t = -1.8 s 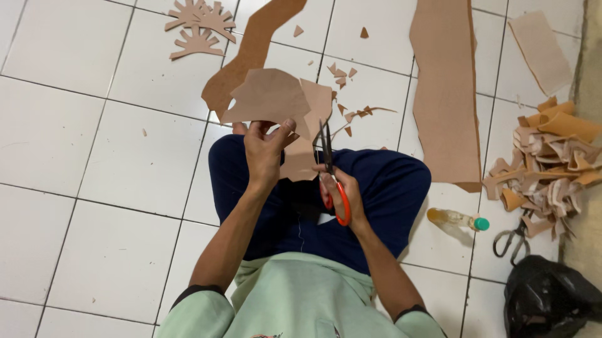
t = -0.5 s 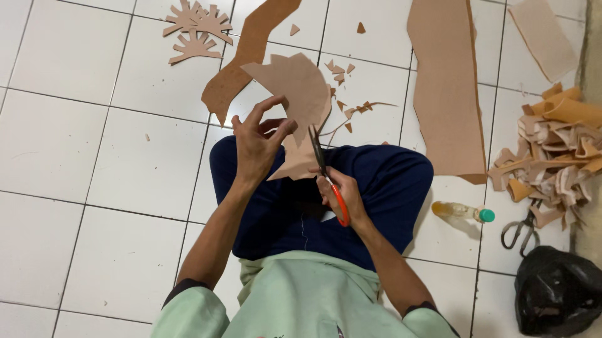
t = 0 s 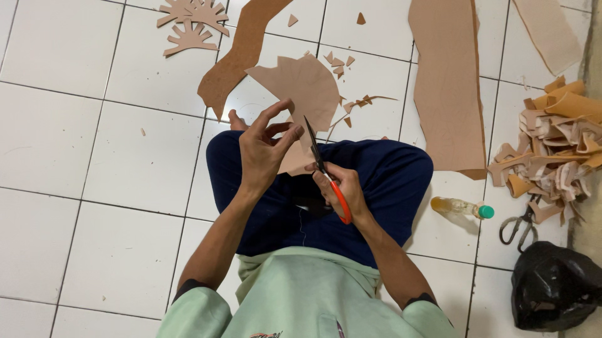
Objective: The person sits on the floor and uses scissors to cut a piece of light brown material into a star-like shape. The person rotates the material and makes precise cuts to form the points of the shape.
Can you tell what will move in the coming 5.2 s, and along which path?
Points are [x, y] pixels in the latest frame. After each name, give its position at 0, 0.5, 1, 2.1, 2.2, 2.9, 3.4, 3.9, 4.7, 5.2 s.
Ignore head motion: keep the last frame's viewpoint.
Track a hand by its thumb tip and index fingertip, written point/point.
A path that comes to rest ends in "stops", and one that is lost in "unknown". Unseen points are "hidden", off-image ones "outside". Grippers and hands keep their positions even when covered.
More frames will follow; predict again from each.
orange-handled scissors: [323, 169] [324, 166] [328, 174] [334, 163] [334, 161] [368, 131] [325, 172] [323, 170] [328, 171] [328, 171]
light brown fan-shaped leather piece: [301, 89] [304, 102] [306, 121] [314, 138] [314, 136] [310, 134] [289, 73] [304, 88] [320, 116] [309, 120]
left hand: [300, 130]/[288, 102] [305, 135]/[296, 109] [297, 119]/[269, 74] [306, 158]/[293, 160] [306, 157]/[294, 159] [286, 142]/[282, 124] [281, 108]/[271, 81] [297, 133]/[289, 104] [307, 143]/[304, 117] [304, 146]/[300, 134]
right hand: [315, 174]/[309, 170] [317, 175]/[309, 173] [325, 180]/[310, 179] [332, 165]/[324, 180] [333, 164]/[321, 179] [338, 139]/[347, 128] [323, 180]/[313, 170] [316, 182]/[306, 164] [320, 179]/[309, 169] [326, 178]/[312, 177]

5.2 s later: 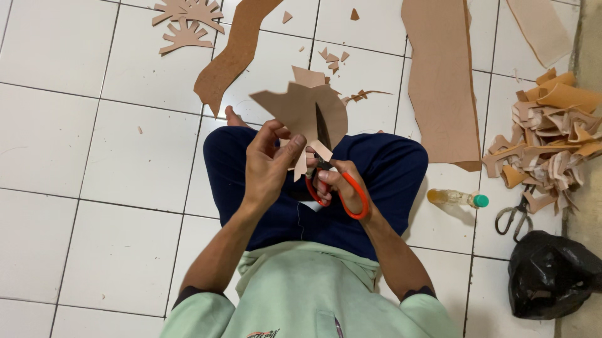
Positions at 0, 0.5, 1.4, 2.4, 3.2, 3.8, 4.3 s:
orange-handled scissors: [325, 164] [329, 166] [335, 156] [321, 162] [329, 155] [315, 167] [315, 167]
light brown fan-shaped leather piece: [305, 113] [301, 125] [321, 133] [268, 123] [263, 102] [284, 97] [285, 101]
left hand: [301, 138]/[296, 127] [282, 114]/[277, 100] [302, 143]/[293, 147] [278, 131]/[282, 129] [278, 120]/[267, 106] [282, 126]/[276, 106] [279, 125]/[277, 104]
right hand: [323, 171]/[309, 171] [333, 172]/[309, 173] [331, 158]/[324, 170] [313, 165]/[309, 167] [323, 162]/[315, 170] [307, 177]/[301, 166] [307, 175]/[307, 179]

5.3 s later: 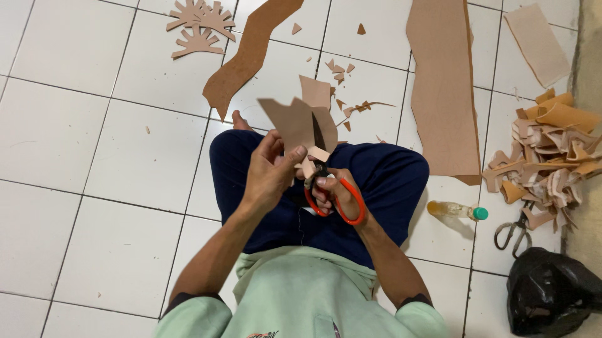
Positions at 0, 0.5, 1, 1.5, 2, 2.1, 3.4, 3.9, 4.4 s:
orange-handled scissors: [322, 169] [331, 173] [333, 166] [338, 165] [370, 138] [368, 138] [323, 167] stops
light brown fan-shaped leather piece: [300, 127] [304, 138] [314, 140] [317, 139] [323, 117] [322, 118] [304, 102] [308, 106] [313, 131]
left hand: [302, 149]/[298, 133] [295, 140]/[281, 132] [306, 149]/[296, 149] [309, 151]/[299, 148] [302, 146]/[290, 121] [311, 151]/[298, 126] [304, 134]/[292, 107] [287, 105]/[288, 75] [301, 131]/[307, 117]
right hand: [321, 178]/[310, 187] [329, 177]/[324, 189] [327, 169]/[321, 175] [338, 156]/[327, 174] [338, 136]/[352, 125] [337, 136]/[350, 126] [312, 169]/[312, 175] [312, 177]/[310, 176] [316, 179]/[300, 167]

